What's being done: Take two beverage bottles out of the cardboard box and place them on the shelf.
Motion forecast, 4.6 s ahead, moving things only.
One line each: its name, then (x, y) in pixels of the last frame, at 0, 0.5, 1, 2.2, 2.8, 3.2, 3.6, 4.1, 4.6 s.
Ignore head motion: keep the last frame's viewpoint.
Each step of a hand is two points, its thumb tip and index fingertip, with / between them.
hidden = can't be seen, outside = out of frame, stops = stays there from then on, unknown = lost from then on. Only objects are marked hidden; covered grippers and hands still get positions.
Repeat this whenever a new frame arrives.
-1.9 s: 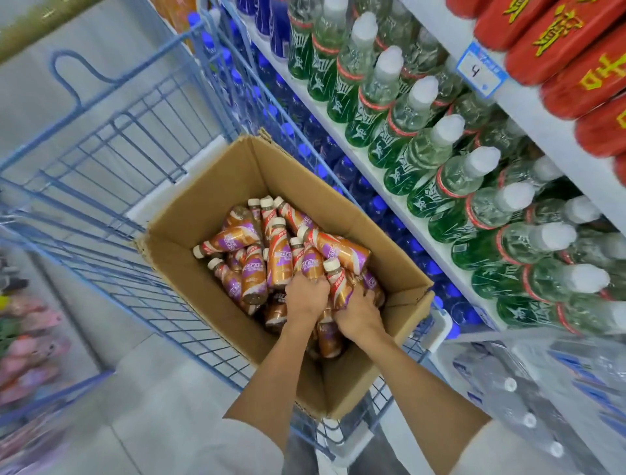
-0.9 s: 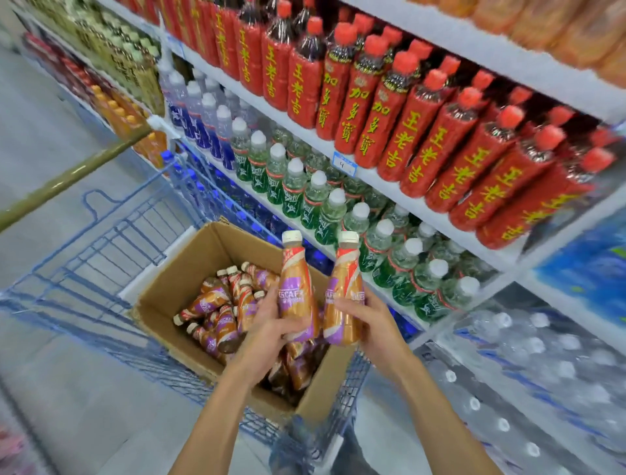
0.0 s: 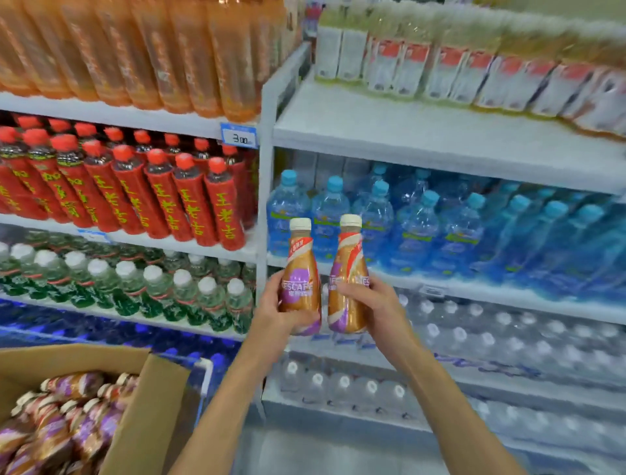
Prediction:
Nescafe coffee bottle: (300, 278) (342, 227) (316, 107) (314, 84) (316, 80) stops
Nescafe coffee bottle: (349, 275) (395, 225) (369, 99) (348, 84) (347, 79) (346, 73) (347, 74) (346, 79) (346, 79)
left hand: (320, 320)/(302, 276) (360, 260)/(342, 224) (329, 129)/(318, 115) (323, 119)/(303, 89) (323, 113)/(305, 88) (325, 102)/(312, 80) (322, 102)/(307, 82) (318, 113)/(311, 91) (268, 245)/(247, 224)
right hand: (336, 289)/(334, 279) (382, 232)/(376, 224) (353, 105)/(360, 104) (331, 121)/(349, 94) (332, 111)/(349, 89) (332, 102)/(345, 85) (333, 103)/(347, 85) (338, 114)/(347, 102) (319, 244)/(321, 228)

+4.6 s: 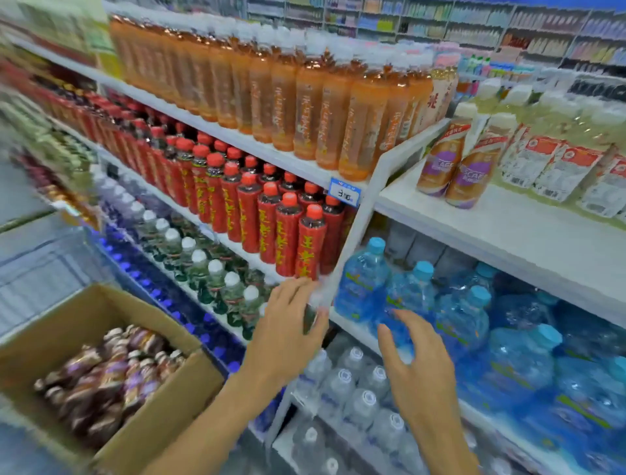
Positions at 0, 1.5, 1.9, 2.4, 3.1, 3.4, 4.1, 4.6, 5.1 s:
Nescafe coffee bottle: hidden (102, 350) (116, 356) (78, 352) (130, 352) (261, 422) (425, 377) (441, 262) (476, 197)
Nescafe coffee bottle: hidden (136, 371) (149, 376) (116, 374) (184, 376) (329, 474) (515, 434) (501, 294) (534, 215)
left hand: (327, 308)/(316, 278) (102, 359)/(99, 364) (125, 367)/(102, 365) (83, 351)/(78, 353) (112, 390)/(159, 360) outside/(274, 422) (437, 425)/(423, 362) (444, 295)/(439, 266) (490, 224)/(476, 199)
right hand: (380, 331)/(391, 313) (125, 382)/(154, 371) (132, 404)/(161, 385) (100, 368)/(123, 378) (154, 406)/(196, 393) outside/(312, 462) (473, 456)/(497, 425) (464, 314)/(484, 302) (498, 236)/(526, 221)

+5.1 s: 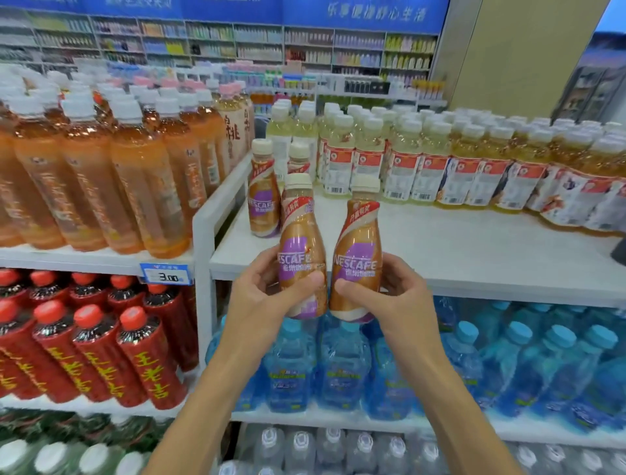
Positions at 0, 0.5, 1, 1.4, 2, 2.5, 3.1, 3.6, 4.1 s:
Nescafe coffee bottle: (301, 249) (291, 216) (297, 216) (266, 217) (260, 211) (268, 201) (269, 195) stops
Nescafe coffee bottle: (357, 250) (339, 218) (336, 217) (307, 217) (298, 211) (303, 203) (304, 198) stops
left hand: (325, 277)/(303, 246) (311, 244)/(290, 210) (313, 252)/(288, 215) (278, 247)/(253, 218) (269, 236)/(242, 208) (276, 225)/(249, 200) (278, 218)/(249, 194) (279, 218)/(251, 193) (266, 246)/(251, 221)
right hand: (337, 285)/(354, 255) (324, 248)/(344, 215) (325, 247)/(349, 217) (294, 246)/(316, 218) (281, 233)/(304, 210) (286, 225)/(304, 203) (287, 218)/(304, 199) (288, 218)/(302, 199) (296, 250)/(308, 226)

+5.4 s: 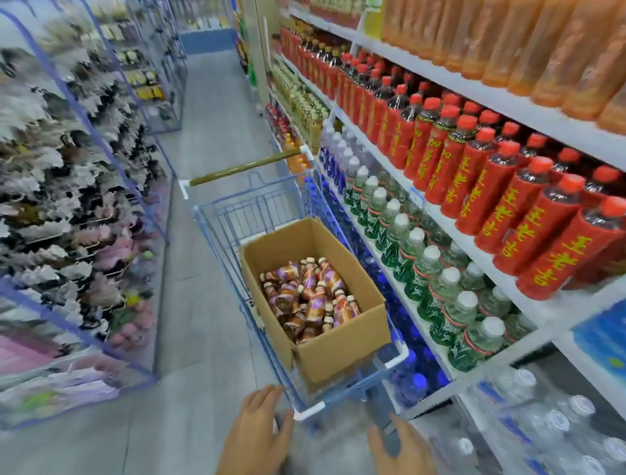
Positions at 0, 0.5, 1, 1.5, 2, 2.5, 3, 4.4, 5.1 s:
Nescafe coffee bottle: (287, 297) (287, 297) (289, 290) (290, 285) (331, 298) outside outside outside outside
Nescafe coffee bottle: (316, 307) (316, 307) (317, 298) (318, 295) (366, 318) outside outside outside outside
left hand: (296, 418)/(288, 395) (273, 288)/(271, 289) (297, 289)/(283, 284) (298, 282)/(287, 284) (338, 307)/(345, 295) outside outside outside outside
right hand: (366, 437)/(382, 411) (315, 301)/(329, 302) (307, 294)/(327, 296) (304, 287)/(326, 294) (354, 308)/(373, 319) outside outside outside outside

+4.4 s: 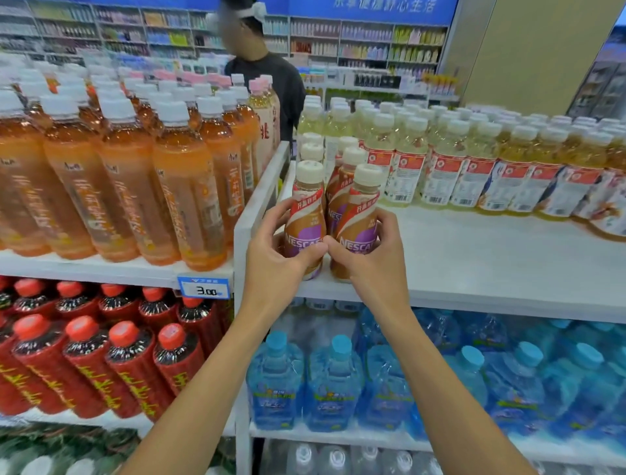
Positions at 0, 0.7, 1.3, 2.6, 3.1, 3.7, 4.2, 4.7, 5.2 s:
left hand: (327, 246)/(297, 201) (318, 262)/(295, 224) (317, 258)/(295, 218) (307, 375)/(288, 335) outside outside outside outside outside
right hand: (324, 239)/(359, 211) (331, 263)/(361, 235) (331, 258)/(362, 227) (389, 378)/(390, 345) outside outside outside outside outside

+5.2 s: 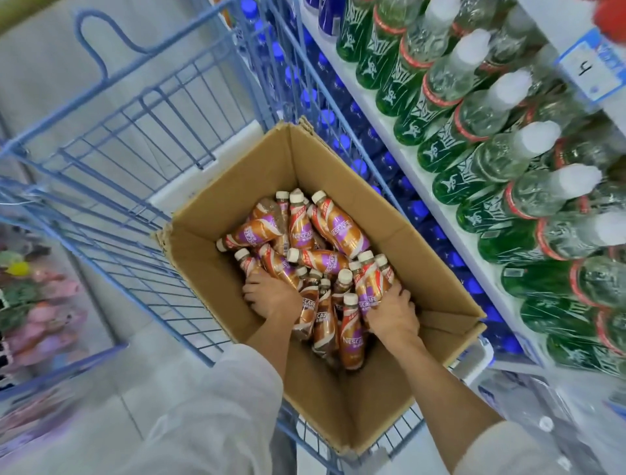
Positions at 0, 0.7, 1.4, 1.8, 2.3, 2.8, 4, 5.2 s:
Nescafe coffee bottle: (280, 269) (305, 281) outside hidden hidden hidden hidden hidden
Nescafe coffee bottle: (371, 286) (373, 310) outside hidden hidden hidden hidden hidden
left hand: (279, 282)/(243, 282) (332, 302)/(295, 286) outside unknown
right hand: (365, 310)/(397, 285) (356, 334)/(369, 313) unknown

